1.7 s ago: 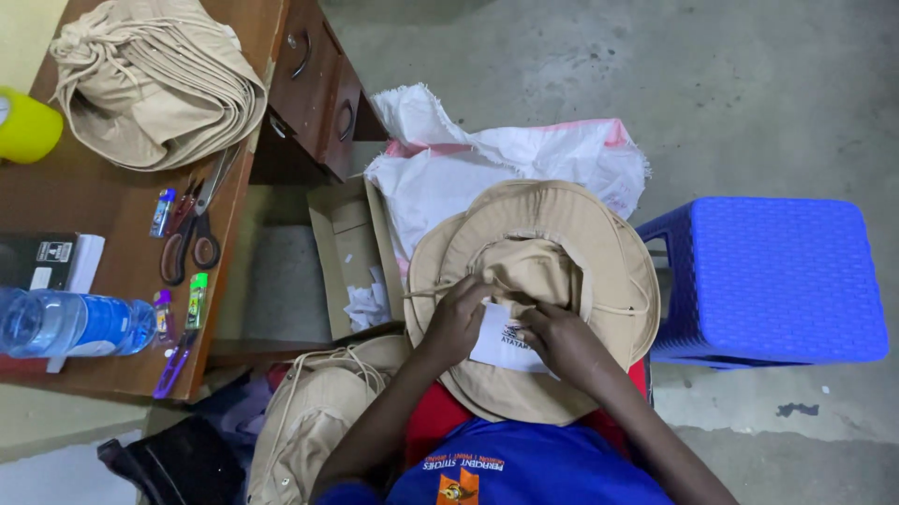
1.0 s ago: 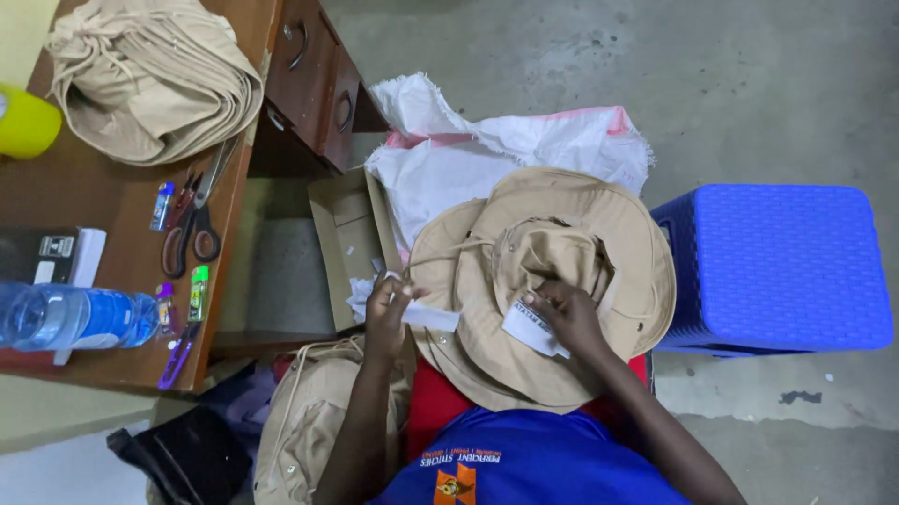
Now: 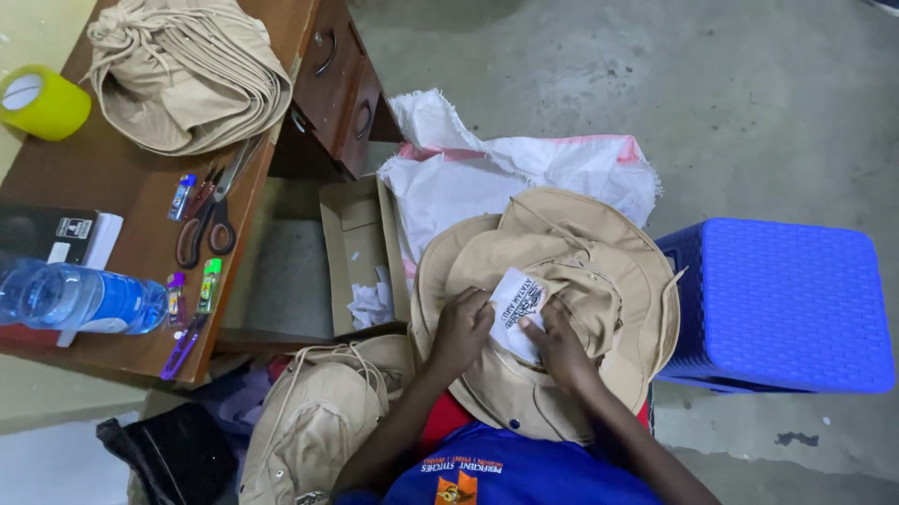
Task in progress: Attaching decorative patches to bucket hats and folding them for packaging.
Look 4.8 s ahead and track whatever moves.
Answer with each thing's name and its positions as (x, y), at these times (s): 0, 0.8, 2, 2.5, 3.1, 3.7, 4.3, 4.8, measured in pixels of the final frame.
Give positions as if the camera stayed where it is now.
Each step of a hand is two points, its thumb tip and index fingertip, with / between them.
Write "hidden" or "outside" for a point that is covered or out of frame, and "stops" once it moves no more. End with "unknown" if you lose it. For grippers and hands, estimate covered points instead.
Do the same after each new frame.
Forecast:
beige bucket hat: (551, 320) (552, 327) (535, 326) (529, 327) (548, 334) (537, 334) (531, 349) (541, 346)
white backing paper: (515, 311) (533, 309) (514, 318) (504, 362) (503, 318) (497, 334) (496, 290) (503, 303)
left hand: (497, 303)/(488, 314) (516, 307)/(505, 315) (502, 323)/(496, 294) (495, 356)/(500, 344) (515, 330)/(505, 316) (497, 347)/(484, 342) (479, 247)/(479, 241) (507, 280)/(497, 292)
right hand: (522, 315)/(527, 307) (512, 265)/(512, 284) (501, 275)/(502, 285) (598, 212)/(589, 220) (513, 325)/(516, 319) (518, 312)/(522, 322) (528, 264)/(510, 258) (551, 275)/(512, 271)

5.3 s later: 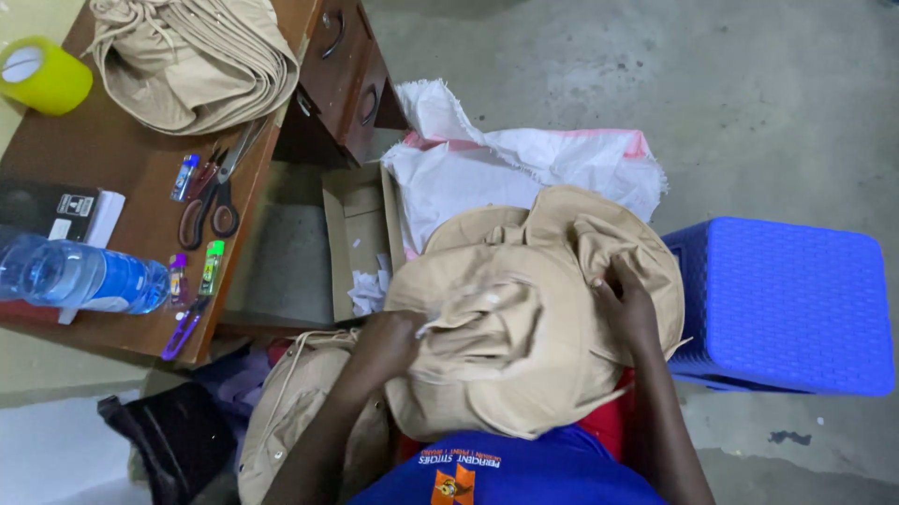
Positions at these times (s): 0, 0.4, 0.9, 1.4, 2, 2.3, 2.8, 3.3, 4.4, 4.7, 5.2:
beige bucket hat: (489, 337) (318, 445) (327, 425) (332, 407) stops
beige bucket hat with Hakuna Matata logo: (611, 260) (599, 268) (595, 276) (589, 262) (593, 268) (517, 270) (527, 286) (549, 281) (618, 272) (627, 263) (610, 278)
white backing paper: (423, 328) (398, 314) (374, 300) (356, 289) (369, 272) stops
purple thread snips: (184, 330) (184, 330) (184, 330) (184, 330) (184, 330) (184, 330) (184, 330) (184, 330) (175, 343) (207, 328) (181, 319)
left hand: (421, 342)/(419, 341) (307, 438)/(300, 428) (356, 437)/(350, 391) (350, 256)/(342, 278) (406, 239)/(416, 237) (430, 248)/(446, 238) (522, 303)/(515, 282) (500, 274)/(506, 264) (227, 297)/(191, 293) (207, 335)/(190, 328) (188, 327)/(173, 315)
right hand: (597, 280)/(616, 256) (579, 270)/(590, 270) (561, 284)/(584, 280) (564, 278)/(577, 280) (574, 270)/(579, 278) (537, 323)/(537, 321) (542, 360)/(536, 352) (645, 344)/(631, 322) (609, 337)/(628, 312) (596, 330)/(607, 340) (602, 360)/(589, 343)

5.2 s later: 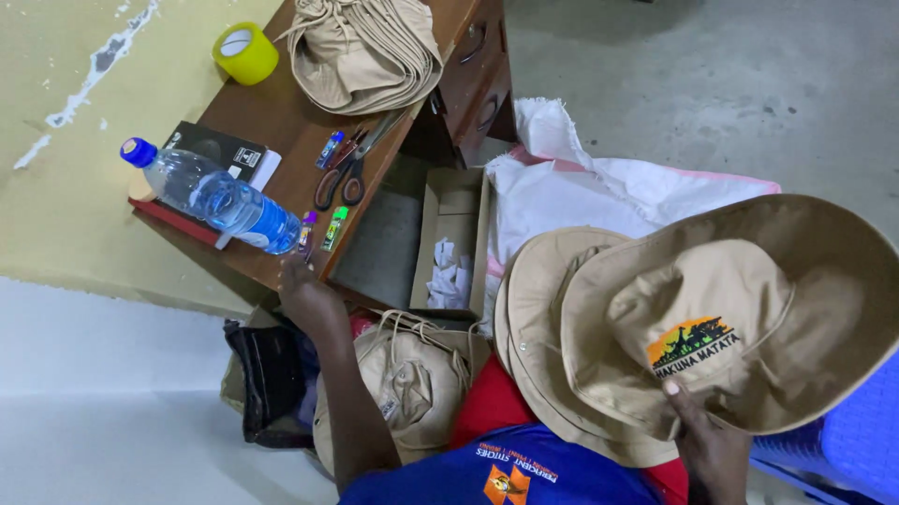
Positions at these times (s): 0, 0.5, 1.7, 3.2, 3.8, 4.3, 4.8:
beige bucket hat with Hakuna Matata logo: (716, 320) (711, 321) (718, 319) (723, 326) (713, 325) (711, 319) (687, 315)
purple thread snips: (305, 258) (564, 344) (652, 361) (650, 378) (656, 372) (652, 360) (620, 341)
left hand: (307, 267)/(299, 254) (563, 350)/(572, 310) (650, 367)/(669, 344) (650, 387)/(659, 352) (646, 383)/(657, 352) (641, 367)/(650, 341) (626, 359)/(647, 339)
right hand: (684, 407)/(674, 384) (692, 401)/(690, 371) (688, 357)/(710, 326) (670, 374)/(680, 351) (663, 376)/(674, 354) (660, 376)/(668, 351) (657, 385)/(671, 349)

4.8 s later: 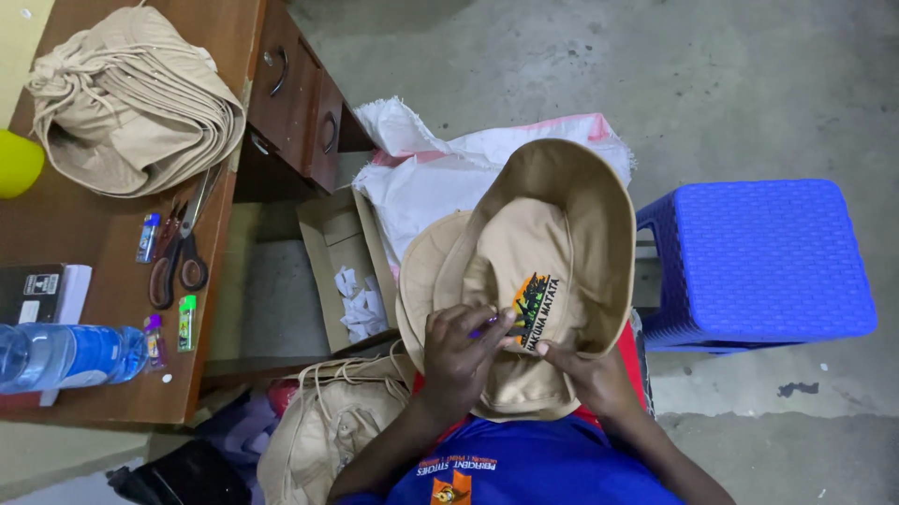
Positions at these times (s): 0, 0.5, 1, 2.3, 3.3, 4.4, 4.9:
beige bucket hat with Hakuna Matata logo: (537, 274) (527, 283) (527, 283) (520, 282) (519, 284) (511, 285) (513, 290)
left hand: (503, 335)/(507, 313) (499, 339)/(508, 319) (502, 342)/(512, 319) (498, 334)/(506, 317) (482, 336)/(502, 323) (483, 329)/(502, 327) (488, 330)/(496, 336)

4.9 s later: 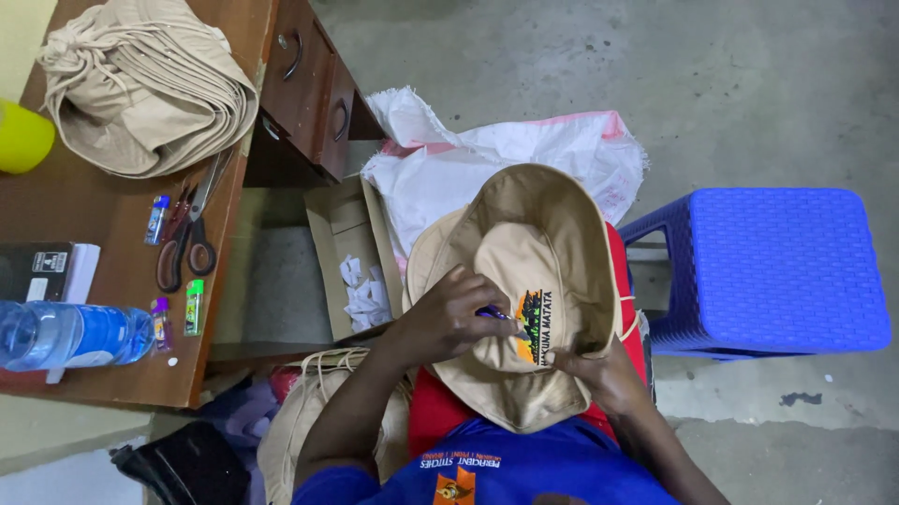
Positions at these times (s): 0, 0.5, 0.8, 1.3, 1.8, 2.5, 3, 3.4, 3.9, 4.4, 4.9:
purple thread snips: (494, 313) (491, 317) (493, 319) (492, 319) (492, 320) (491, 326) (491, 327) (487, 330) stops
left hand: (501, 328)/(508, 334) (502, 335)/(512, 335) (504, 334)/(515, 333) (500, 324)/(521, 326) (499, 325)/(520, 323) (500, 338)/(519, 315) (507, 337)/(523, 317) (499, 331)/(513, 313) stops
right hand: (534, 357)/(548, 305) (540, 358)/(552, 307) (546, 358)/(553, 305) (547, 357)/(556, 298) (549, 359)/(549, 307) (546, 364)/(551, 315) (541, 365)/(534, 323) (537, 366)/(536, 324) (536, 365)/(539, 319) (532, 366)/(530, 329) (534, 368)/(537, 327)

